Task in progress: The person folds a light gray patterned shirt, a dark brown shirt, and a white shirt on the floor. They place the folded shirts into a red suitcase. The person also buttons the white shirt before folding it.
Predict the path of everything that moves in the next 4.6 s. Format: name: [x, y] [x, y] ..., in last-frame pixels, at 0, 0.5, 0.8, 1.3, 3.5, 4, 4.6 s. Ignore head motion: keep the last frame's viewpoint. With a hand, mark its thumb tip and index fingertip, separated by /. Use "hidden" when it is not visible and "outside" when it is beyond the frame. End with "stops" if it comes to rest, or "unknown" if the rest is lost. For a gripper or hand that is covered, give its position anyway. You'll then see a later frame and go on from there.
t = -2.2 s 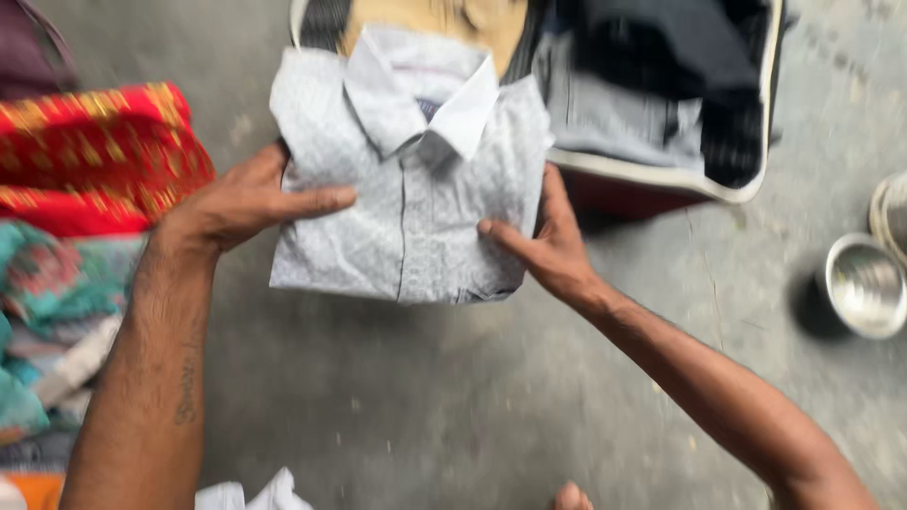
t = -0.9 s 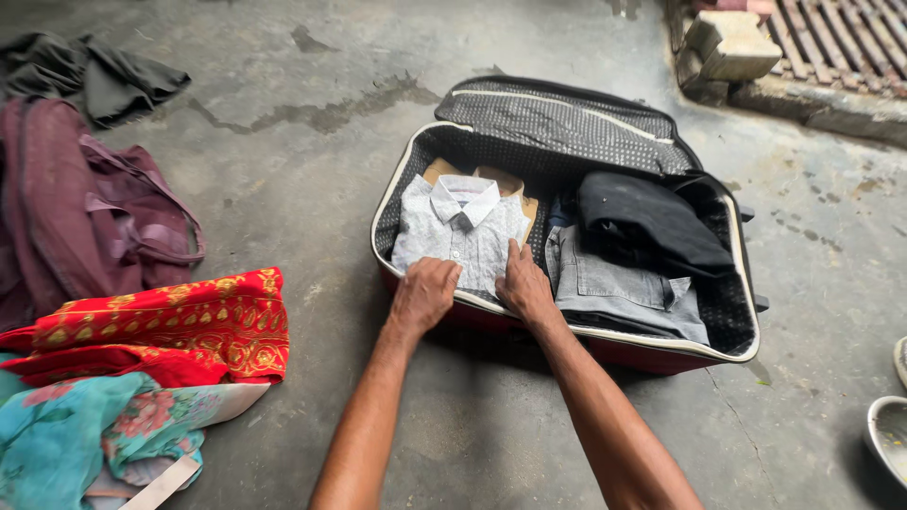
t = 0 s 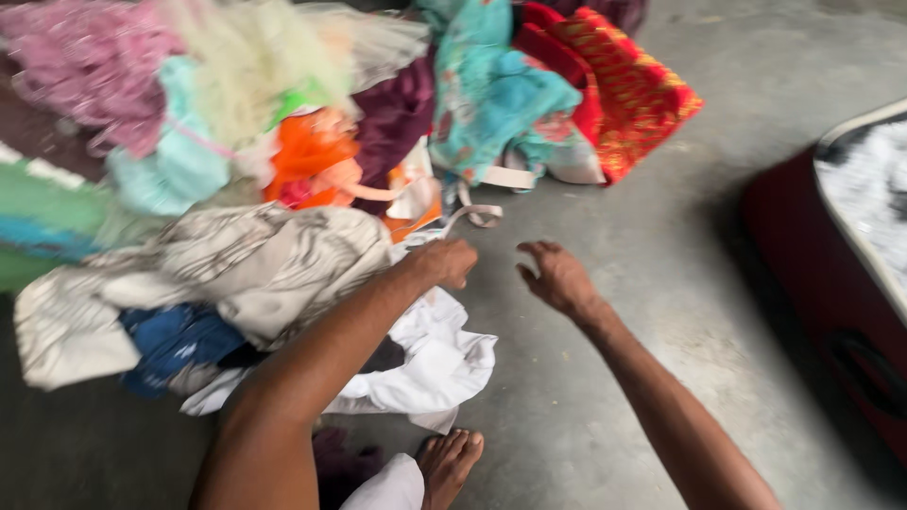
dark brown T-shirt: [380, 354] [380, 354] [380, 354] [423, 307] outside [734, 425] [678, 421]
left hand: [457, 284]/[459, 274] [398, 272]/[409, 265] [409, 309]/[427, 296] [486, 239]/[484, 223] [847, 328]/[854, 298] outside outside
right hand: [520, 270]/[520, 246] [459, 284]/[459, 256] [464, 283]/[465, 257] [482, 327]/[475, 275] unknown

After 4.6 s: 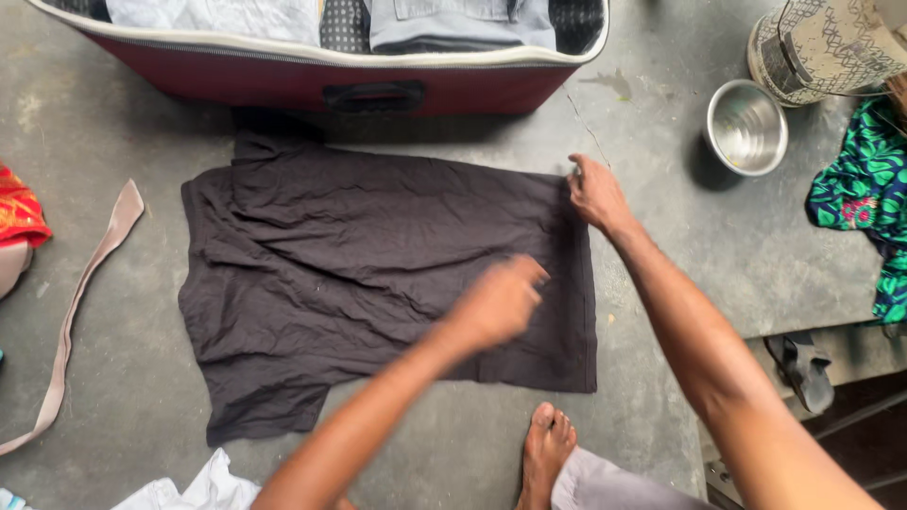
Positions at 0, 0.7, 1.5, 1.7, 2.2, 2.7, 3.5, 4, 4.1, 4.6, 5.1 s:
dark brown T-shirt: [390, 272] [403, 267] [399, 236] [406, 241] [406, 274] [404, 254] [401, 247] [408, 276] [408, 276] [384, 261] [387, 271]
left hand: [528, 295]/[538, 277] [260, 132]/[239, 137] [340, 412]/[333, 363] [291, 400]/[307, 366] [289, 408]/[308, 382] [251, 283]/[268, 254] [297, 365]/[311, 335] [304, 280]/[294, 274] [273, 202]/[260, 192] [215, 129]/[198, 114] [205, 188]/[211, 169]
right hand: [570, 181]/[573, 163] [572, 166]/[573, 153] [534, 361]/[540, 327] [576, 355]/[575, 340] [589, 362]/[577, 344] [593, 273]/[590, 259] [530, 329]/[527, 301] [543, 284]/[542, 270] [552, 239]/[548, 220] [560, 190]/[562, 178] [589, 191]/[589, 181]

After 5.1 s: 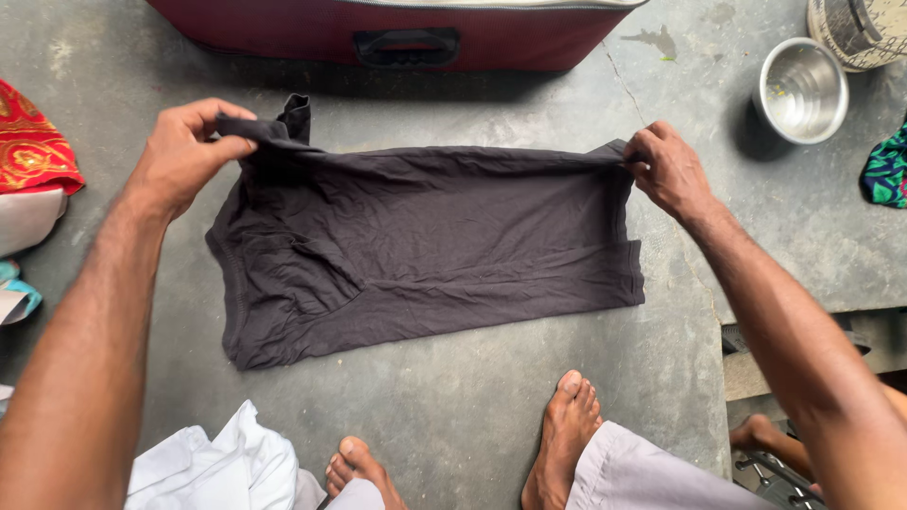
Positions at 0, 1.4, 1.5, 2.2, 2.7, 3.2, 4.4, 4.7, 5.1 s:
dark brown T-shirt: [425, 241] [444, 270] [444, 269] [430, 253] [402, 264] [367, 263] [422, 232] [372, 253] [360, 258]
left hand: [250, 147]/[256, 128] [290, 249]/[278, 270] [278, 252]/[270, 279] [444, 265]/[438, 234] [469, 253]/[460, 226] [419, 246]/[392, 218] [432, 249]/[430, 219] [390, 198]/[397, 188] [316, 231]/[286, 198]
right hand: [631, 168]/[632, 157] [624, 241]/[622, 233] [622, 240]/[621, 232] [604, 210]/[627, 209] [553, 210]/[567, 199] [494, 216]/[511, 194] [529, 169]/[543, 162] [441, 182]/[447, 154] [413, 206]/[414, 180]

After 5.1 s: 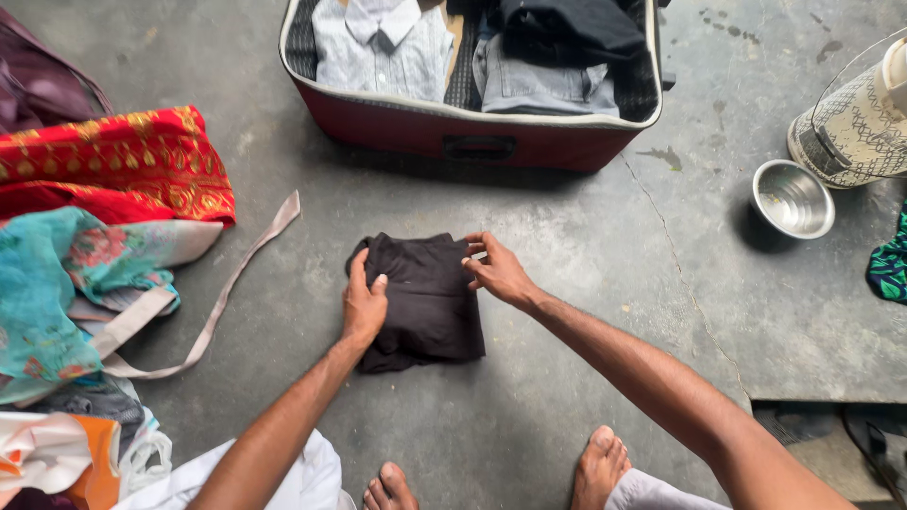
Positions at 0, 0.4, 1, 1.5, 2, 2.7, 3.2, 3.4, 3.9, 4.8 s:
dark brown T-shirt: [418, 302] [412, 302] [420, 213] [434, 268] [424, 247] outside [395, 12] [393, 12] outside [384, 27]
left hand: [385, 276]/[365, 249] [366, 291]/[342, 261] [409, 232]/[397, 216] [389, 290]/[359, 282] [394, 238]/[386, 241] [364, 6]/[348, 2] [351, 21]/outside [350, 33]/[325, 3] [391, 40]/[376, 62] [209, 452]/[190, 440]
right hand: [467, 260]/[469, 240] [458, 284]/[476, 267] [414, 274]/[408, 243] [470, 286]/[486, 275] [448, 243]/[469, 232] outside [432, 31]/[456, 13] [430, 45]/[454, 24] [412, 56]/[412, 51] [204, 396]/[186, 389]

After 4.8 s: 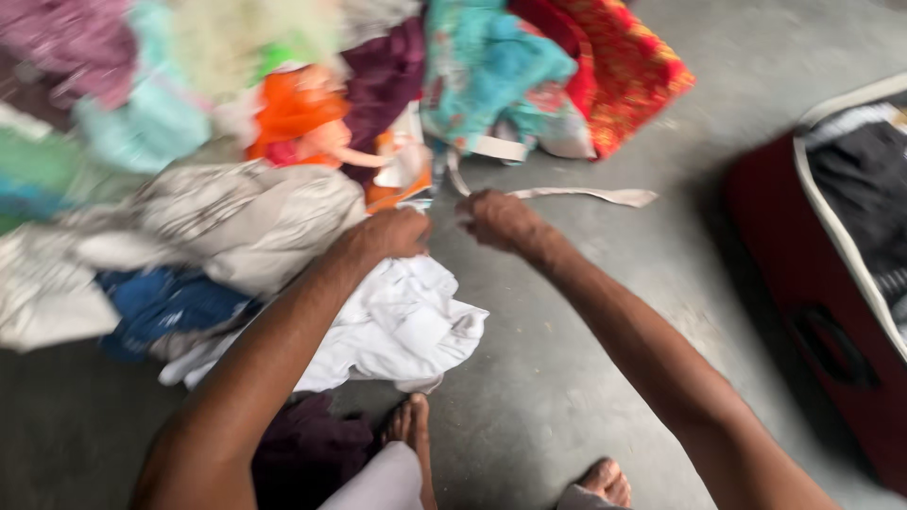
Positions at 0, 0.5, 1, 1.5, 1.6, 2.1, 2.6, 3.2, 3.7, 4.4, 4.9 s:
white button-up shirt: [397, 323] [374, 327] [546, 219] [701, 286] [709, 302] [740, 354] [732, 358] [727, 408] outside [638, 409] [648, 399]
left hand: [422, 256]/[421, 237] [389, 312]/[392, 301] [556, 140]/[553, 118] [708, 179]/[713, 190] [715, 199]/[719, 214] [666, 197]/[649, 201] [816, 342]/[854, 316] outside outside [596, 253]/[600, 228] [565, 467]/[572, 468]
right hand: [465, 233]/[462, 217] [443, 307]/[436, 292] [535, 233]/[549, 175] [837, 365]/[824, 333] [868, 401]/[850, 360] outside outside outside/[875, 487] outside [858, 407]/outside outside

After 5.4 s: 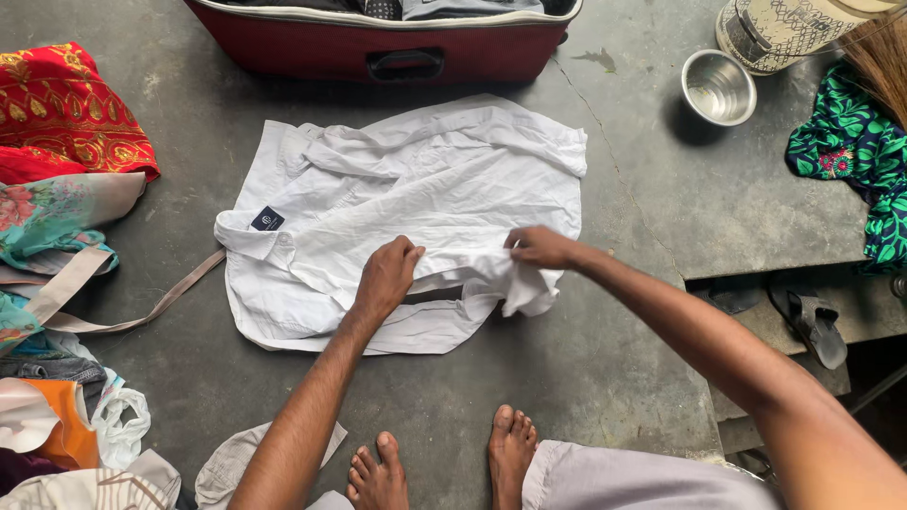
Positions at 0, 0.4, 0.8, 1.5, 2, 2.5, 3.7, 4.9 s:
white button-up shirt: [411, 220] [405, 206] [405, 207] [413, 213] [405, 206] [393, 213] stops
left hand: [420, 249]/[410, 254] [430, 268]/[430, 245] [403, 227]/[405, 219] [544, 212]/[542, 212] [554, 218]/[550, 219] [495, 242]/[491, 235] [507, 233]/[510, 235] [489, 236]/[488, 233]
right hand: [510, 255]/[506, 246] [520, 246]/[518, 230] [521, 222]/[525, 217] [558, 111]/[552, 84] [546, 146]/[546, 138] [543, 179]/[533, 170] [514, 223]/[518, 220] [506, 239]/[499, 230]

